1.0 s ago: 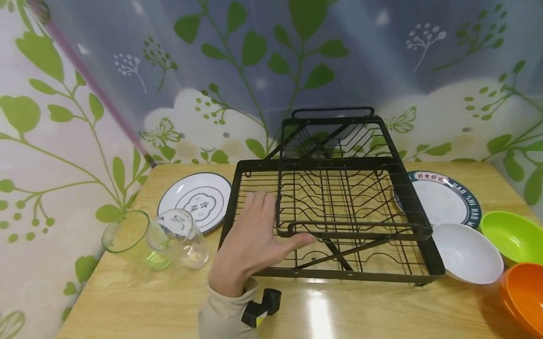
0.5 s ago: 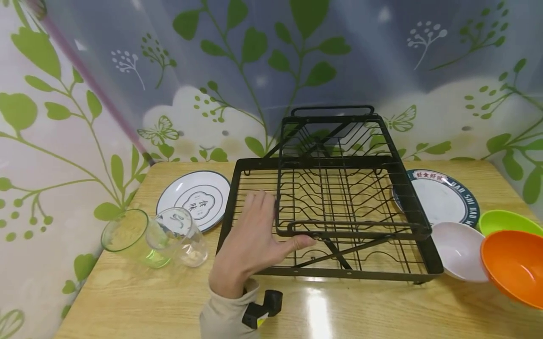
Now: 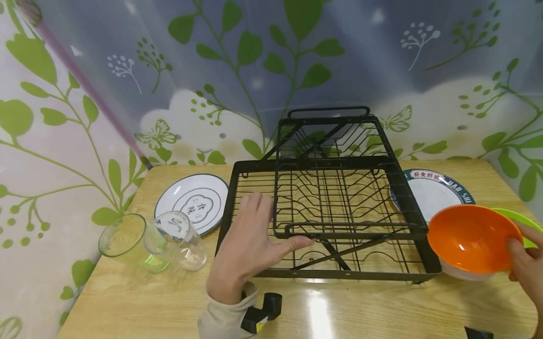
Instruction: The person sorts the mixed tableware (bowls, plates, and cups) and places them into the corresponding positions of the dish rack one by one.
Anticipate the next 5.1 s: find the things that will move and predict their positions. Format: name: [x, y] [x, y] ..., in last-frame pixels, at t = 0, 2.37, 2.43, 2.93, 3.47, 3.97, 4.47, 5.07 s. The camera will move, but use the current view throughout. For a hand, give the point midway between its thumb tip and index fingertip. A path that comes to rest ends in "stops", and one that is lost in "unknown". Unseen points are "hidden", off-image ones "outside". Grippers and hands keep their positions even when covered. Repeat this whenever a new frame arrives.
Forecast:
orange bowl: [473, 239] hidden [367, 206] stops
white bowl: [464, 272] [464, 272] [464, 272] [464, 272] [464, 272] hidden hidden [437, 213]

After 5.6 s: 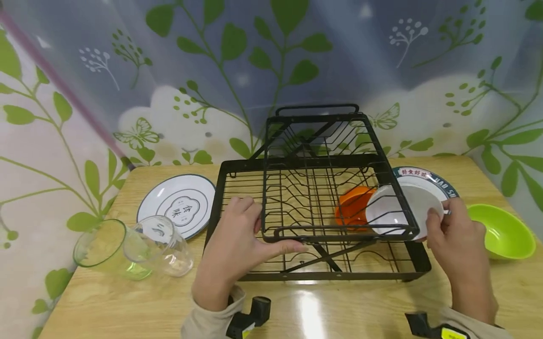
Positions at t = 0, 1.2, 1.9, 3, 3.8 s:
white bowl: [404, 213] [377, 225] [375, 223] [365, 220] [365, 220]
right hand: [426, 207] [389, 214] [389, 215] [409, 218] [497, 240]

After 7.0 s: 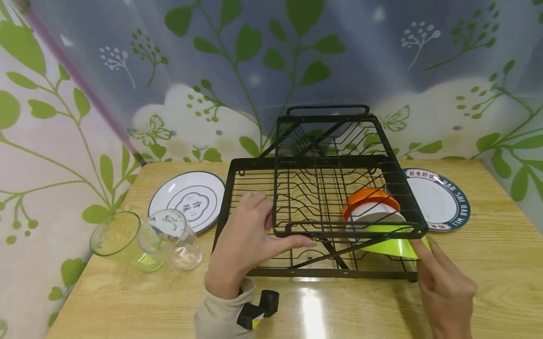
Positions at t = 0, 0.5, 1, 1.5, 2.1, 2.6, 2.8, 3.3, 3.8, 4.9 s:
lime green bowl: [393, 238] [381, 237] stops
teal-rimmed plate with lettering: [429, 200] [429, 200] [429, 200] [429, 200] [429, 200] [429, 200] [429, 200] [430, 201] [430, 203] [453, 209]
right hand: [410, 239] [393, 236] [398, 233] [397, 232] [403, 244] [443, 228] [434, 230] [425, 225] [428, 229] [454, 230]

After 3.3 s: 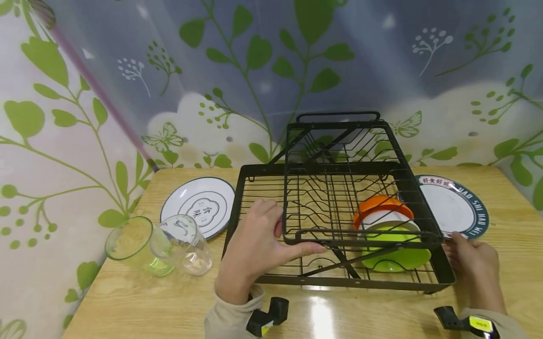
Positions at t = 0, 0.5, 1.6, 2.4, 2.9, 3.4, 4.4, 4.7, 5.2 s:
teal-rimmed plate with lettering: [445, 208] [446, 211] [470, 217] [484, 208] [481, 204] [476, 197] [479, 180] [465, 172] [454, 159]
right hand: [440, 234] [443, 238] [472, 239] [493, 230] [499, 227] [499, 220] [495, 215] [492, 204] [488, 195]

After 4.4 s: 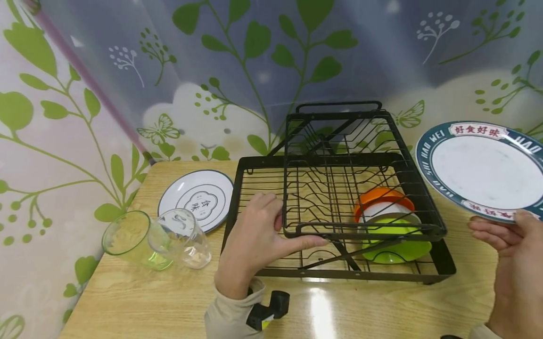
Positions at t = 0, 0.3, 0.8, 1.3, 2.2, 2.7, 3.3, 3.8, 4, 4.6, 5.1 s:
teal-rimmed plate with lettering: [485, 172] [472, 164] [461, 151] [455, 144] [446, 140] [446, 135] [445, 133] [426, 142] [401, 155] [366, 194] [359, 199]
left hand: [297, 234] [298, 235] [298, 235] [298, 234] [297, 235] [297, 235] [297, 235] [296, 235] [296, 235] [300, 233] [309, 223]
right hand: [498, 208] [496, 196] [493, 187] [487, 184] [477, 183] [479, 178] [479, 179] [469, 181] [455, 182] [431, 189] [425, 190]

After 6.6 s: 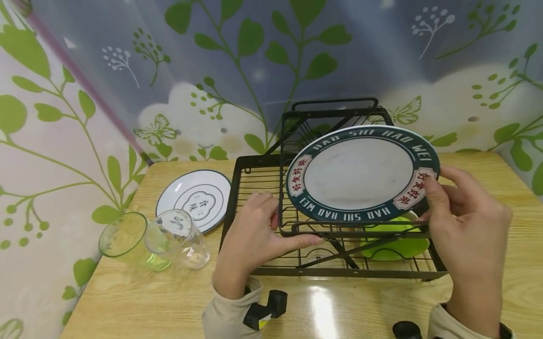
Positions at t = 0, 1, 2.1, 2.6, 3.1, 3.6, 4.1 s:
left hand: [293, 233] [293, 235] [293, 235] [293, 235] [294, 234] [280, 241] [235, 267]
right hand: [419, 172] [421, 178] [464, 200] [435, 266] [413, 266] [418, 262] [417, 262]

